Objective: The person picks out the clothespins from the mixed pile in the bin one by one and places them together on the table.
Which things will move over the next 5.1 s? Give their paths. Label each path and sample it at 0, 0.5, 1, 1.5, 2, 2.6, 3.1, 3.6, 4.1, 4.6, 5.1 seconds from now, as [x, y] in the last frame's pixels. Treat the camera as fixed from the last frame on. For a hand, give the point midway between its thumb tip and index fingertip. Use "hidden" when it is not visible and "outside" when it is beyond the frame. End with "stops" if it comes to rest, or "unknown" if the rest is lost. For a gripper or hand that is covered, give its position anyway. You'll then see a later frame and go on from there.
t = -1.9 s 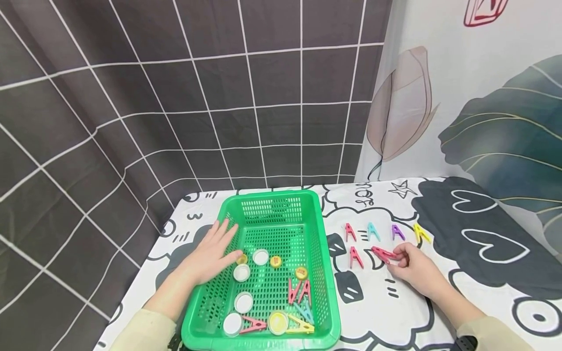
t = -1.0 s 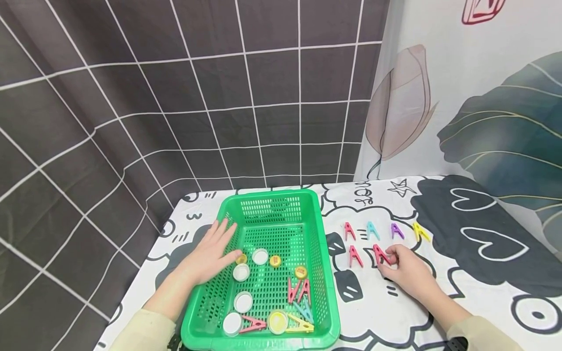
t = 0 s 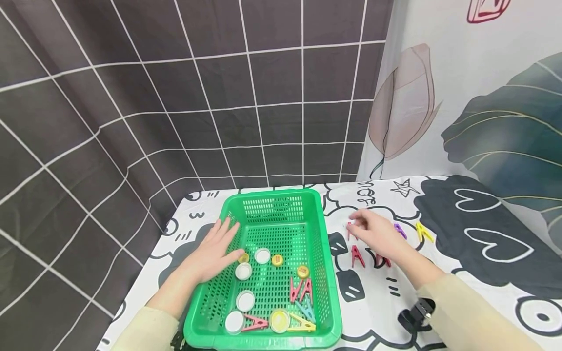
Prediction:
red clothespin: [256, 323] [256, 323] [256, 323] [256, 323] [256, 323] [256, 316] [257, 317] [258, 313] [262, 302] stops
right hand: [353, 225] [297, 236] [264, 276] [241, 293] [251, 313] [254, 303] [253, 307] [253, 305] [262, 290] [257, 300] [257, 307]

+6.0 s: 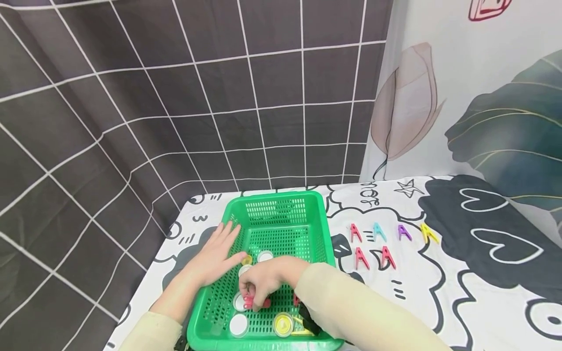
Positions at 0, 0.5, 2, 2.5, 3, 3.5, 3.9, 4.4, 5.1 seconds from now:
red clothespin: [256, 303] [243, 296] [332, 249] [366, 243] [396, 244] [412, 247] [418, 254] stops
right hand: [253, 307] [239, 300] [342, 251] [376, 246] [406, 249] [418, 253] [422, 261] [421, 268] [420, 268]

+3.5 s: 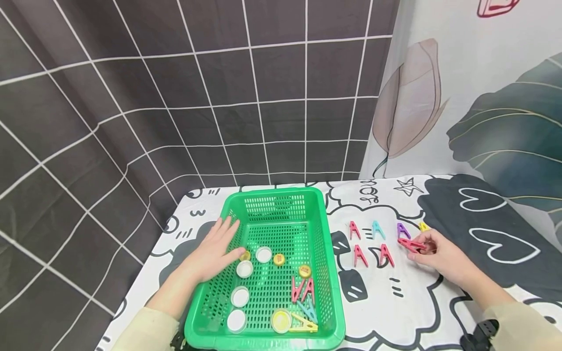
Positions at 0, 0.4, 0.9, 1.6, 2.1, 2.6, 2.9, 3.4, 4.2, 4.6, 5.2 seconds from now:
right hand: [417, 252] [421, 260] [420, 267] [418, 266] [417, 264] [400, 220] [358, 213] [310, 222] [284, 278] [289, 302] [281, 299]

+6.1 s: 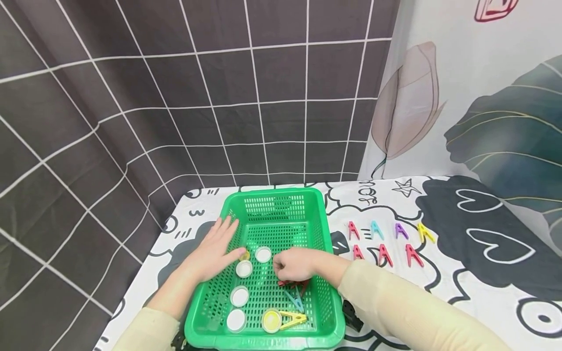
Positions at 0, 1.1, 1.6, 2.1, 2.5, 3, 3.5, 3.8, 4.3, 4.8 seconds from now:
red clothespin: [286, 282] [276, 277] [276, 277] [274, 275] [266, 262] [275, 242] [328, 226] [357, 226] [405, 226] [436, 240]
right hand: [282, 278] [281, 280] [287, 284] [284, 278] [275, 265] [284, 246] [340, 231] [371, 230] [418, 232] [447, 250]

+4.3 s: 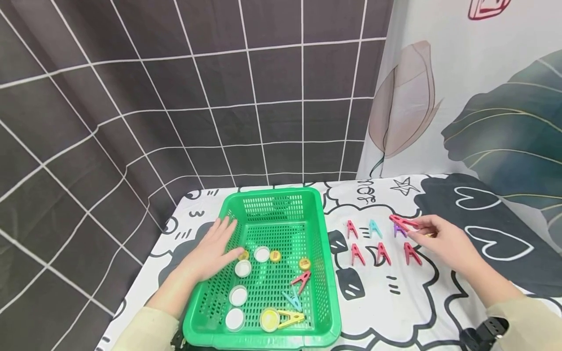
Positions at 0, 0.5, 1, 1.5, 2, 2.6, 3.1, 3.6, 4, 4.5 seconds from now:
red clothespin: [402, 224] [433, 238] [436, 251] [438, 254] [437, 254] [435, 253] stops
right hand: [415, 230] [445, 248] [449, 258] [450, 265] [448, 266] [433, 239] [360, 223] [302, 252] [291, 299] [281, 306]

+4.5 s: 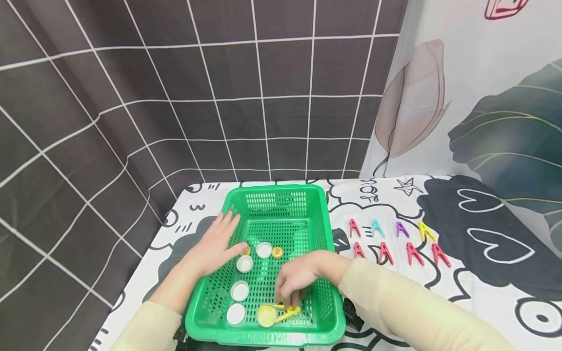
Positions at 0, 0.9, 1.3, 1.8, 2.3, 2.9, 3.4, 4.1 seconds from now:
yellow clothespin: [287, 312] [272, 287] [272, 287] [272, 287] [272, 288] [264, 283] [249, 282] [267, 250]
right hand: [284, 304] [268, 275] [255, 263] [260, 283] [267, 289] [260, 287] [248, 281] [278, 250]

